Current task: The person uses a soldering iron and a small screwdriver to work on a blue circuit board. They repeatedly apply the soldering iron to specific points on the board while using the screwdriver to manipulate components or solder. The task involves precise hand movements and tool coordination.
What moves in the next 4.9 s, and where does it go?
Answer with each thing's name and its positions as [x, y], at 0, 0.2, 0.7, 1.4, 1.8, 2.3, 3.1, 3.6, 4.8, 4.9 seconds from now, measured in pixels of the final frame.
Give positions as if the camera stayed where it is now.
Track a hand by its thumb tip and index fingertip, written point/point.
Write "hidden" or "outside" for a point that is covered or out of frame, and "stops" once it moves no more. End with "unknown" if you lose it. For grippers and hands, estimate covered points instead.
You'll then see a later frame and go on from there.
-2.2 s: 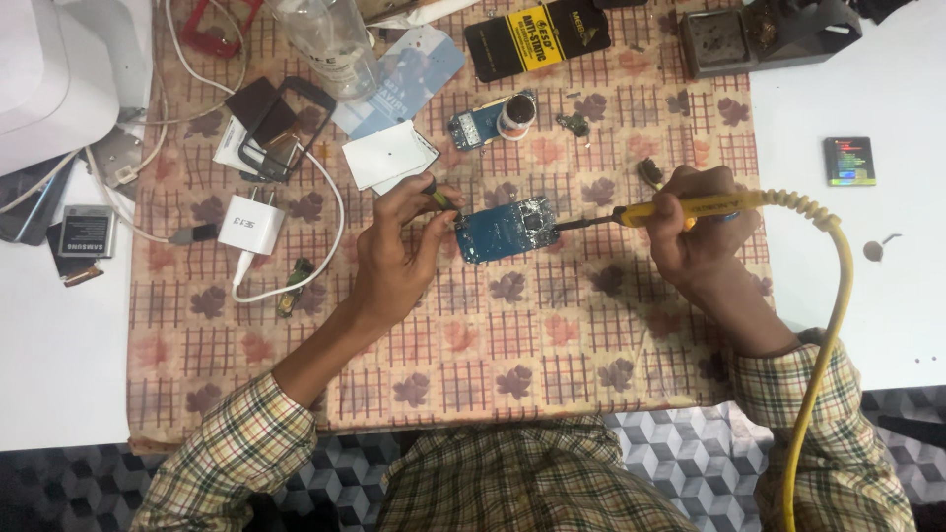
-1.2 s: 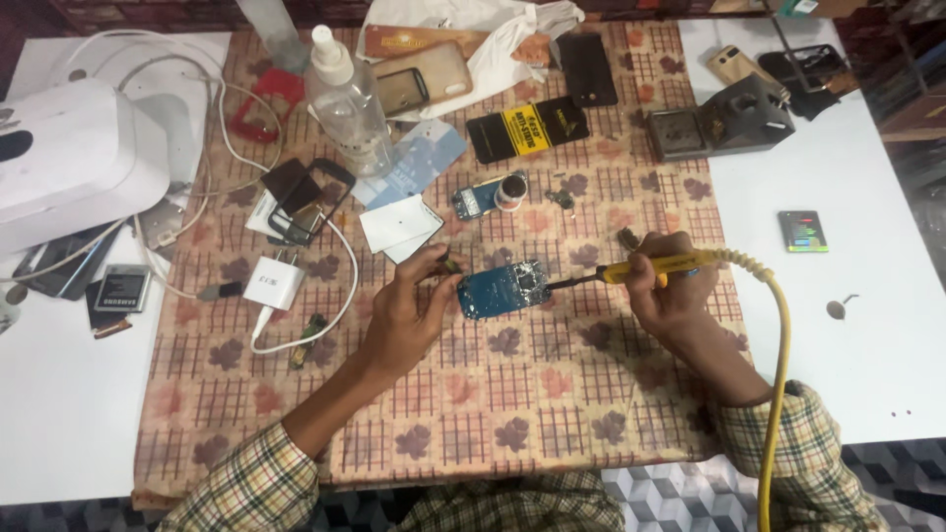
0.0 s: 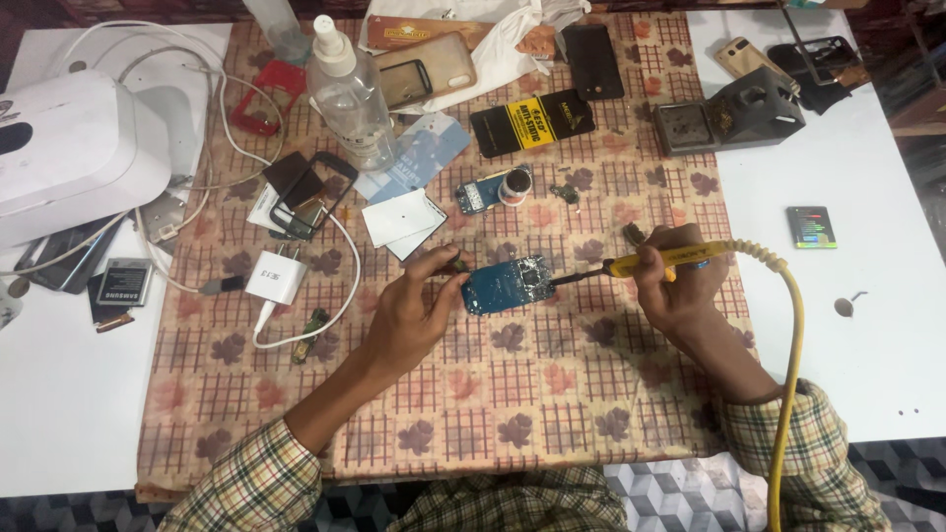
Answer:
small black and green screwdriver: [458, 265] [458, 265] [460, 267] [465, 283] [468, 272] [464, 266] hidden hidden hidden hidden
left hand: [461, 283]/[451, 250] [461, 283]/[451, 249] [464, 286]/[454, 253] [471, 295]/[462, 271] [469, 288]/[459, 262] [465, 283]/[454, 250] [471, 293]/[470, 257] [473, 296]/[476, 256] [474, 299]/[483, 261] [475, 299]/[484, 260]

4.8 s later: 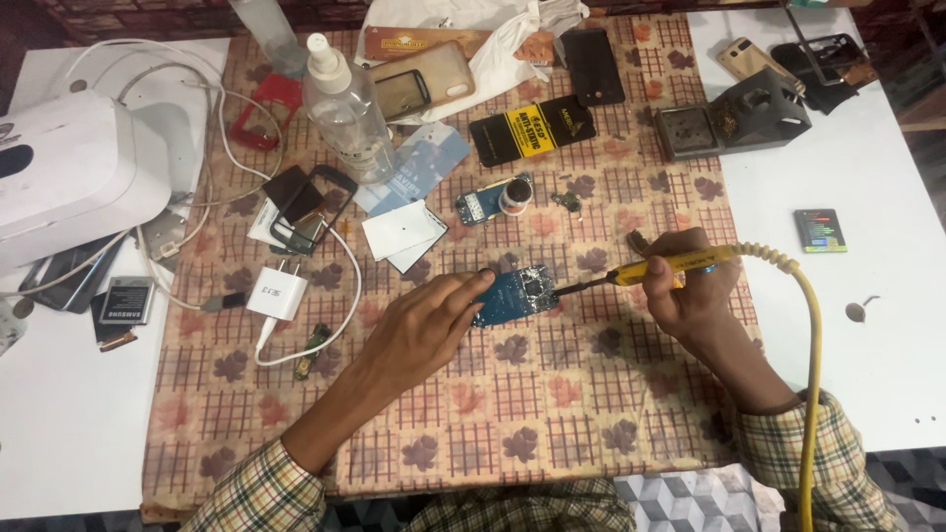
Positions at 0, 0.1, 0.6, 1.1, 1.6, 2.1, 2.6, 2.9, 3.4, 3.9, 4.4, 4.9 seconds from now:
yellow soldering iron: [661, 266] [660, 265] [661, 262] [662, 261] [657, 260] [684, 239] [630, 247] [632, 255] [620, 266] [620, 264] [645, 288] [638, 276]
left hand: [477, 310]/[485, 273] [478, 310]/[487, 271] [473, 310]/[487, 278] [468, 311]/[488, 278] [471, 311]/[488, 282] [471, 310]/[490, 282] [473, 314]/[491, 286] [470, 310]/[492, 287] [471, 313]/[494, 288] [475, 313]/[493, 287] [469, 302]/[464, 255] [471, 307]/[465, 263]
right hand: [654, 252]/[660, 249] [653, 253]/[658, 250] [657, 249]/[659, 246] [654, 248]/[660, 245] [651, 247]/[658, 245] [693, 234]/[679, 226] [618, 257]/[610, 228] [621, 260]/[617, 231] [606, 266]/[601, 245] [607, 265]/[606, 243] [650, 291]/[652, 276] [645, 275]/[630, 267]

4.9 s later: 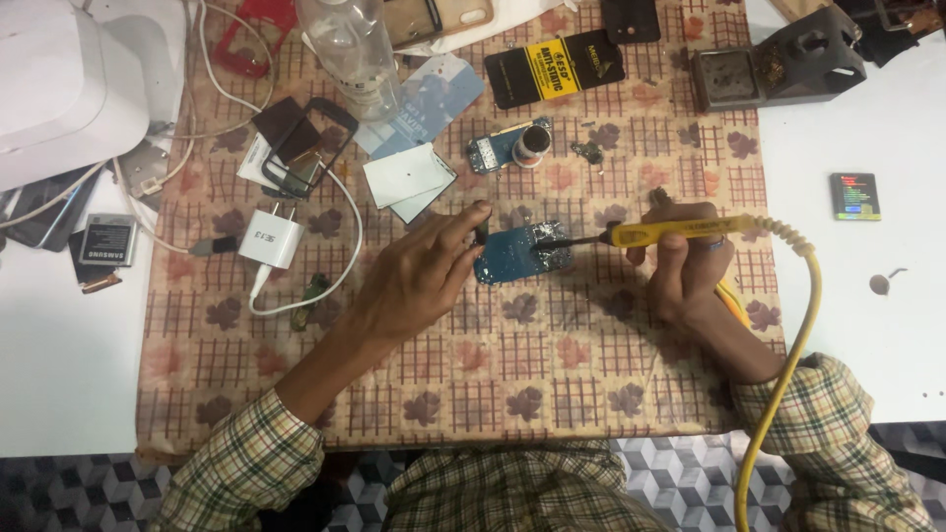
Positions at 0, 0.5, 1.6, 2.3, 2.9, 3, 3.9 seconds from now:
yellow soldering iron: [665, 231] [668, 237] [663, 251] stops
right hand: [674, 230]/[657, 220] [680, 236]/[671, 222] [659, 246]/[659, 232] [636, 247]/[661, 234] [645, 242]/[691, 229] [638, 241]/[658, 231] [637, 246]/[662, 235]

